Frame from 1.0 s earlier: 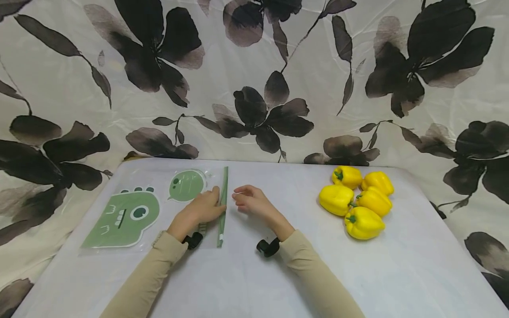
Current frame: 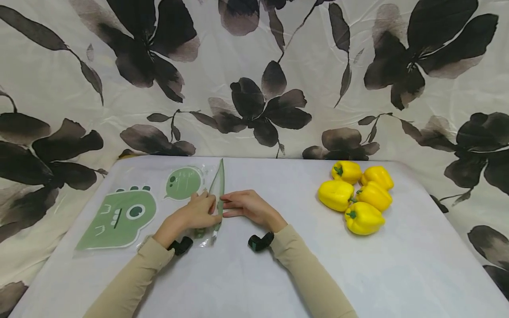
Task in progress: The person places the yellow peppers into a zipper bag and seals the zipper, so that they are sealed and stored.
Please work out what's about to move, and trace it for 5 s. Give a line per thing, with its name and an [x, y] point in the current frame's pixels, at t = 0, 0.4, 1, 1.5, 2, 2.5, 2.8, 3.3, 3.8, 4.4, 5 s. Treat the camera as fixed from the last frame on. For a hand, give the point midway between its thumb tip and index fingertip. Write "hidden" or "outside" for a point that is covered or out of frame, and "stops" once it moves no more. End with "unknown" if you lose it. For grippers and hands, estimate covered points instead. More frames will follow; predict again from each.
yellow bell pepper: [336, 194] [336, 194] [336, 194] [336, 194] [336, 194] [336, 194] [336, 194] [334, 195] [334, 194] [326, 181] [291, 150]
right hand: [218, 198] [218, 199] [218, 197] [220, 198] [224, 195] [264, 170] [313, 161] [328, 190] [328, 192] [320, 177] [287, 149]

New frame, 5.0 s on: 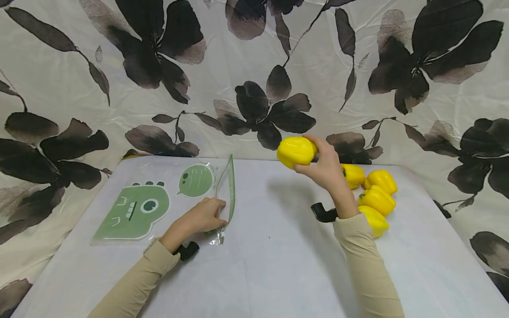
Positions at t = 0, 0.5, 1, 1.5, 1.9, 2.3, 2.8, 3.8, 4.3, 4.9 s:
yellow bell pepper: [296, 153] [256, 153] [235, 182] [228, 184] [226, 181] [225, 180] [222, 179] stops
right hand: [291, 152] [253, 153] [231, 181] [225, 182] [224, 183] [225, 182] [224, 180] [223, 180] [245, 180] [339, 192]

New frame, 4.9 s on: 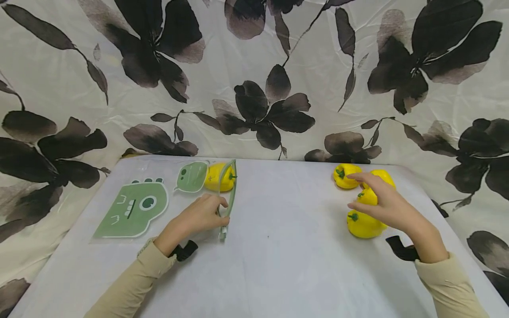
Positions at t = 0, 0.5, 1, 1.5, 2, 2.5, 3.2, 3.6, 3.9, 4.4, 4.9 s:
yellow bell pepper: [366, 223] [363, 221] [362, 222] [353, 203] [324, 165] [280, 150] [236, 178] [232, 188] [228, 192] [224, 192] [214, 190]
right hand: [338, 192] [348, 219] [347, 222] [340, 202] [313, 164] [275, 149] [238, 175] [232, 187] [228, 192] [226, 194] [224, 195]

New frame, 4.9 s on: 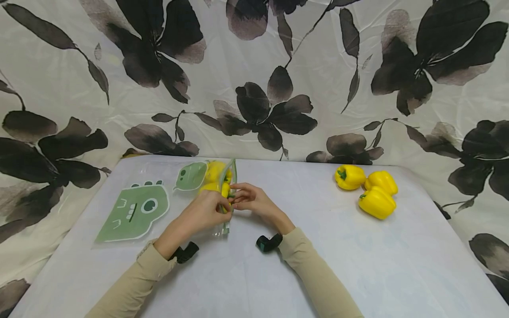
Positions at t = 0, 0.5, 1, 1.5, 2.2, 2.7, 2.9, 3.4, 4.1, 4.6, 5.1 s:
yellow bell pepper: [215, 191] [210, 191] [205, 190] [204, 190] [198, 190] stops
yellow bell pepper: [350, 177] [350, 177] [350, 177] [350, 177] [350, 177] [350, 177] [350, 177] [345, 179] [343, 175] [327, 153] [292, 142]
right hand: [225, 196] [222, 198] [221, 198] [219, 201] [244, 178] [321, 159] [331, 168] [335, 175] [336, 172] [322, 153] [291, 143]

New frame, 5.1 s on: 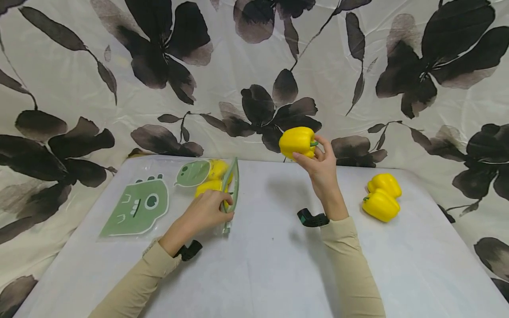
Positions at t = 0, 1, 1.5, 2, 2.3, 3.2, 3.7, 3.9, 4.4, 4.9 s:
yellow bell pepper: [298, 143] [245, 184] [237, 191] [232, 194] [228, 194] [221, 191] [217, 188] stops
right hand: [296, 145] [244, 184] [234, 190] [230, 195] [226, 197] [220, 196] [234, 190] [255, 185] [337, 171] [361, 198]

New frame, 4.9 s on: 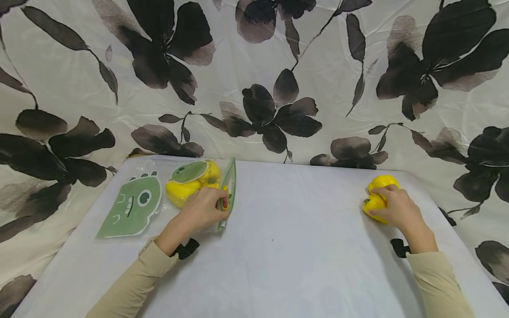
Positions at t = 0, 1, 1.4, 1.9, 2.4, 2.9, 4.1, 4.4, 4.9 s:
yellow bell pepper: [377, 208] [370, 222] [351, 210] [311, 170] [263, 160] [237, 178] [221, 176] [220, 174] [217, 174]
right hand: [362, 199] [354, 214] [337, 201] [304, 168] [262, 159] [238, 176] [223, 173] stops

